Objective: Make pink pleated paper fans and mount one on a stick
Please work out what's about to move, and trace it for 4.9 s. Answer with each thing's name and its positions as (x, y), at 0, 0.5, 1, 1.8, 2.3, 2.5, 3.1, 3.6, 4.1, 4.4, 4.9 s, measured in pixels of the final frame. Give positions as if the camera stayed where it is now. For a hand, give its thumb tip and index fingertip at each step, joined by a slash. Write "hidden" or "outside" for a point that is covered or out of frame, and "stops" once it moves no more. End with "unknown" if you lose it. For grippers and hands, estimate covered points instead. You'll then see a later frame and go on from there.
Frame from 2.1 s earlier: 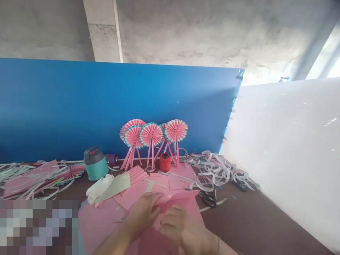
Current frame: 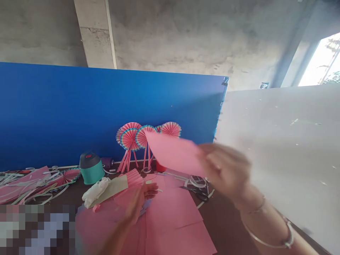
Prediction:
pink paper sheet: (175, 153) (167, 202) (169, 193) (159, 197) (160, 199) (159, 198) (160, 202) (161, 206) stops
left hand: (146, 181)/(157, 185) (152, 188)/(156, 179) (142, 180)/(152, 177) (146, 181)/(147, 176) (146, 182)/(146, 175) (146, 182)/(145, 176) (147, 183)/(148, 181) (145, 181)/(145, 187) stops
right hand: (200, 154)/(201, 165) (156, 232)/(154, 238) (167, 176)/(171, 182) (167, 182)/(174, 189) (168, 183)/(172, 191) (167, 184)/(172, 192) (169, 182)/(173, 191) (169, 184)/(176, 193) (169, 183)/(177, 193) stops

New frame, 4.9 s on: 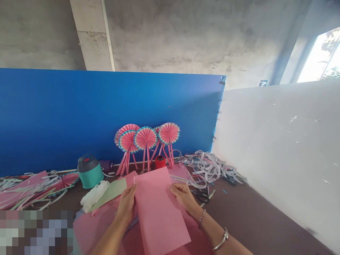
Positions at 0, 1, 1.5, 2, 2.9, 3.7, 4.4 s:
pink paper sheet: (160, 210) (163, 217) (166, 206) (168, 197) (156, 182) (160, 176) (156, 173)
right hand: (169, 184)/(179, 195) (168, 187)/(173, 199) unknown

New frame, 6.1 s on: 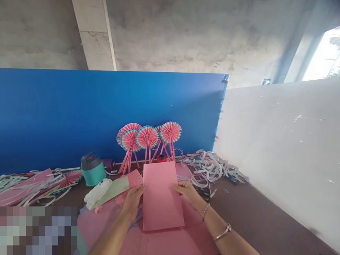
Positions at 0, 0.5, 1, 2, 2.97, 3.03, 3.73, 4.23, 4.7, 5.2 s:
pink paper sheet: (161, 196) (163, 202) (164, 206) (165, 216) (165, 216) (165, 216) (165, 214) (165, 210) (167, 207) (166, 197)
right hand: (171, 185)/(174, 193) (173, 182)/(174, 192) (173, 182)/(174, 193) (173, 183)/(178, 194) (173, 182)/(175, 194) (173, 182)/(174, 193) (172, 184)/(177, 195) (174, 181)/(174, 192) (175, 179)/(177, 190) (174, 181)/(180, 189)

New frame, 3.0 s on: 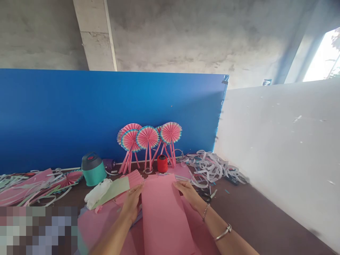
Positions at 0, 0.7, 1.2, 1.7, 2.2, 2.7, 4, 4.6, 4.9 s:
pink paper sheet: (165, 216) (165, 214) (165, 210) (167, 207) (166, 198) (165, 189) (162, 172) (159, 169) (158, 168)
right hand: (173, 182)/(175, 194) (172, 184)/(177, 195) (174, 181)/(174, 192) (175, 180)/(177, 190) (174, 181)/(180, 189) (175, 180)/(179, 188) (174, 180)/(177, 186) stops

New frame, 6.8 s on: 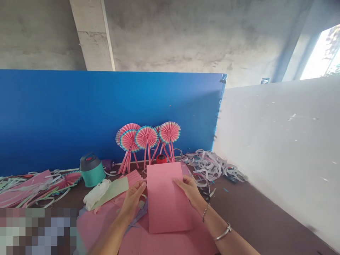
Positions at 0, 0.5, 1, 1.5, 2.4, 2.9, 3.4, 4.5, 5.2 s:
pink paper sheet: (168, 198) (166, 199) (163, 206) (163, 223) (170, 221) (169, 221) (168, 222) (161, 215) (160, 217)
left hand: (147, 183)/(150, 190) (148, 185)/(148, 190) (144, 182)/(146, 187) (156, 195)/(155, 203) (157, 207)/(142, 212) (153, 191)/(150, 200) (152, 191)/(155, 196) (151, 190)/(155, 192) (145, 187)/(150, 190)
right hand: (175, 180)/(173, 182) (173, 180)/(174, 187) (171, 184)/(171, 192) (176, 177)/(169, 189) (177, 183)/(181, 187) (176, 182)/(173, 178) (168, 186)/(169, 191) (167, 188)/(164, 188) (169, 188)/(165, 191)

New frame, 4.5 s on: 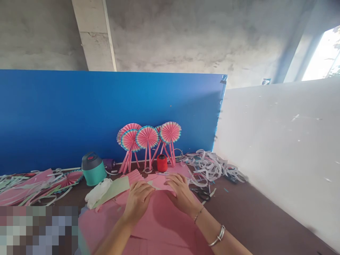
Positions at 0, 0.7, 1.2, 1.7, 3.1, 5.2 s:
pink paper sheet: (161, 215) (160, 217) (166, 189) (156, 200) (161, 196) (172, 206)
left hand: (151, 190)/(155, 191) (146, 187)/(150, 189) (153, 187)/(153, 182) (144, 185)/(149, 184) (145, 185)/(149, 177) (145, 195)/(148, 186)
right hand: (168, 188)/(165, 187) (169, 187)/(165, 190) (181, 174)/(179, 177) (179, 179)/(178, 169) (166, 184)/(162, 187) (158, 233)/(159, 228)

